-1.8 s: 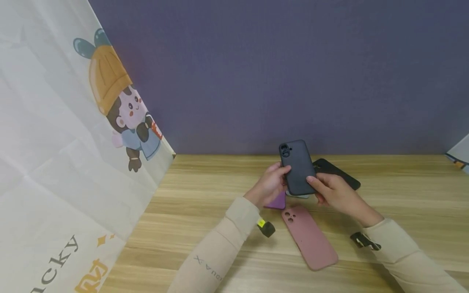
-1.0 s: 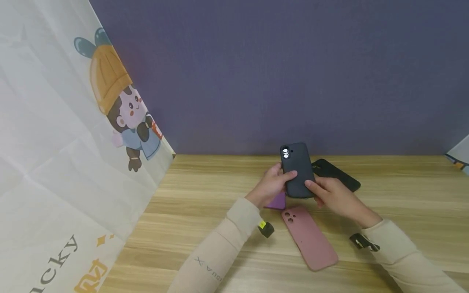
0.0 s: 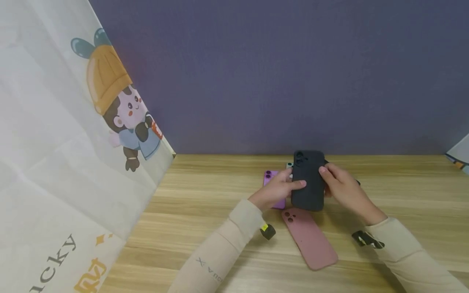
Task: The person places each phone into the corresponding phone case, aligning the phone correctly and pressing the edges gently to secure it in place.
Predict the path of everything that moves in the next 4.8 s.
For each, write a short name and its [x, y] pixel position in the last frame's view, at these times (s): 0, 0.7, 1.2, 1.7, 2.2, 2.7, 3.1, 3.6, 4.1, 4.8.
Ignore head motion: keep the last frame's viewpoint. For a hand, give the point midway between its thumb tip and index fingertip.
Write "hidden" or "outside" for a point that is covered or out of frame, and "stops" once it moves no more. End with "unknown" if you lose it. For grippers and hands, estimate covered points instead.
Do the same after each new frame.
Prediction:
phone in dark charcoal case: [309, 181] [312, 189] [312, 191] [312, 191] [303, 176] [303, 175] [310, 171] [309, 170] [310, 166] [308, 170]
left hand: [311, 177] [315, 187] [315, 189] [315, 189] [305, 174] [305, 175] [304, 189] [303, 192] [305, 188] [302, 192]
right hand: [324, 175] [331, 169] [331, 169] [331, 169] [316, 181] [316, 180] [320, 175] [321, 175] [321, 171] [319, 175]

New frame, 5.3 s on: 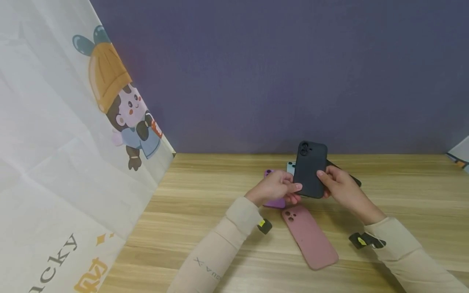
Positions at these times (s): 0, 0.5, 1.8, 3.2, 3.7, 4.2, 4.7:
phone in dark charcoal case: [310, 169] [312, 169] [309, 182] [304, 188] stops
left hand: [301, 191] [303, 191] [301, 170] [297, 167] stops
right hand: [322, 176] [323, 175] [314, 175] [309, 179] stops

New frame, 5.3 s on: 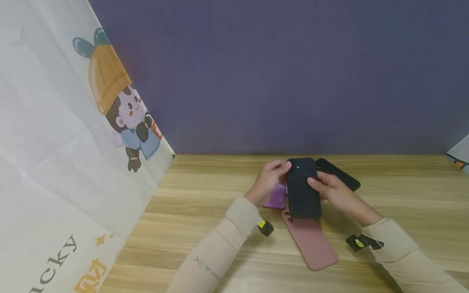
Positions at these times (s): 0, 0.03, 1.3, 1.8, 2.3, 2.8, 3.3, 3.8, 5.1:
phone in dark charcoal case: [303, 188] [303, 188] [303, 187] [302, 183] [304, 181] [308, 175] stops
left hand: [294, 168] [294, 169] [293, 168] [292, 166] [293, 166] [300, 172] stops
right hand: [309, 177] [310, 177] [316, 183] [314, 183] [316, 181] [322, 176] [321, 175] [319, 176] [316, 177]

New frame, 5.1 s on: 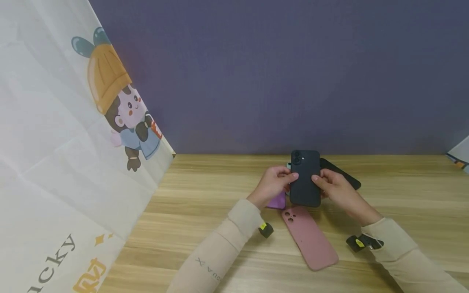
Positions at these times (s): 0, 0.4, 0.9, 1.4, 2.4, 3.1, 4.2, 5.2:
phone in dark charcoal case: [306, 178] [305, 180] [305, 182] [314, 180] [325, 203] [331, 196] [329, 202] [329, 199]
left hand: [301, 177] [300, 179] [300, 181] [300, 179] [300, 179] [301, 178] [296, 179] [282, 185]
right hand: [316, 180] [316, 182] [317, 184] [327, 181] [336, 206] [342, 199] stops

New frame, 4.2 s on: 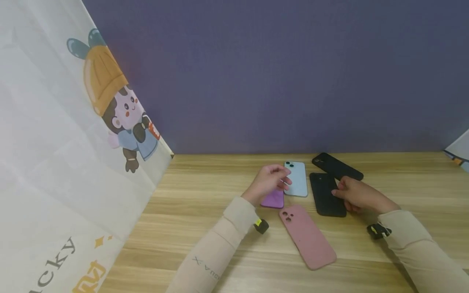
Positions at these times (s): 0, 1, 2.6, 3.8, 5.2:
purple phone: [274, 199] [275, 190] [274, 184] stops
left hand: [294, 173] [281, 180] [278, 183] [276, 181] [273, 183]

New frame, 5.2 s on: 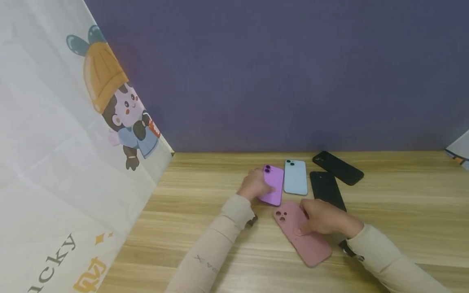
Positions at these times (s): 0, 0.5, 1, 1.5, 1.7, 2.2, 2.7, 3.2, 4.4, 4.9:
purple phone: [272, 186] [271, 187] [271, 185] [271, 177] [272, 172] [274, 166] [278, 167] [281, 168] [286, 171] [288, 171]
pink phone case: [302, 233] [303, 233] [303, 230] [306, 212] [305, 200] [309, 186] [313, 180] [315, 178] [317, 173] [317, 173]
left hand: [273, 183] [272, 188] [269, 186] [269, 177] [268, 171] [269, 166] [272, 165] [276, 167] [281, 171] [283, 171]
right hand: [302, 226] [303, 225] [306, 220] [311, 202] [312, 190] [319, 175] [325, 170] [328, 167] [330, 162] [330, 161]

